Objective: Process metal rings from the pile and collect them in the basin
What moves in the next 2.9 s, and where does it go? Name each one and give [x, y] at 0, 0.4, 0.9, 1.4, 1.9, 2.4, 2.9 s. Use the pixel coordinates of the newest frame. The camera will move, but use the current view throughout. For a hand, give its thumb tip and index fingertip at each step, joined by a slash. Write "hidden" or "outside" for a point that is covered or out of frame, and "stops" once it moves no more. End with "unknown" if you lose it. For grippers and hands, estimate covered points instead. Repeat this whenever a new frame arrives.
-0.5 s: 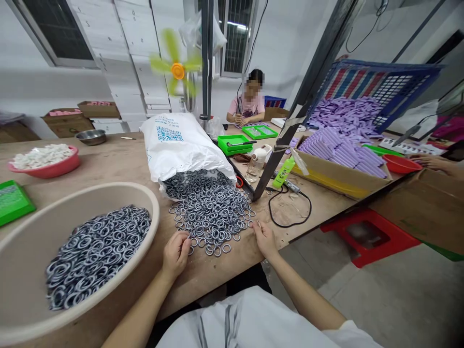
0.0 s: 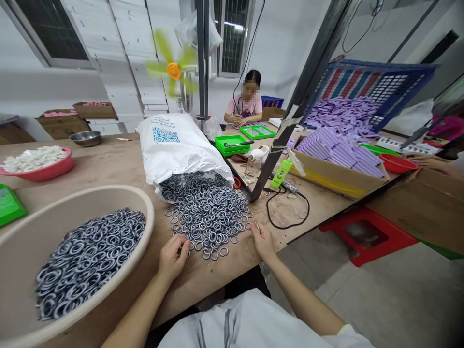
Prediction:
small metal trimming blade: [257, 227] [257, 228] [256, 227] [256, 227] [256, 227] [256, 226] [217, 238]
dark gray metal ring: [188, 244] [189, 244] [189, 244] [189, 244] [189, 245] [189, 244] [208, 235]
left hand: [188, 241]/[189, 247] [188, 242]/[190, 247] [189, 242]/[190, 248] [189, 242]/[190, 248] [188, 242]/[190, 248] [187, 240]/[189, 240] [206, 235]/[205, 241]
right hand: [252, 224]/[248, 231] [252, 224]/[249, 231] [251, 224]/[248, 231] [251, 223]/[249, 232] [251, 223]/[248, 232] [251, 223]/[248, 231] [207, 238]/[205, 240]

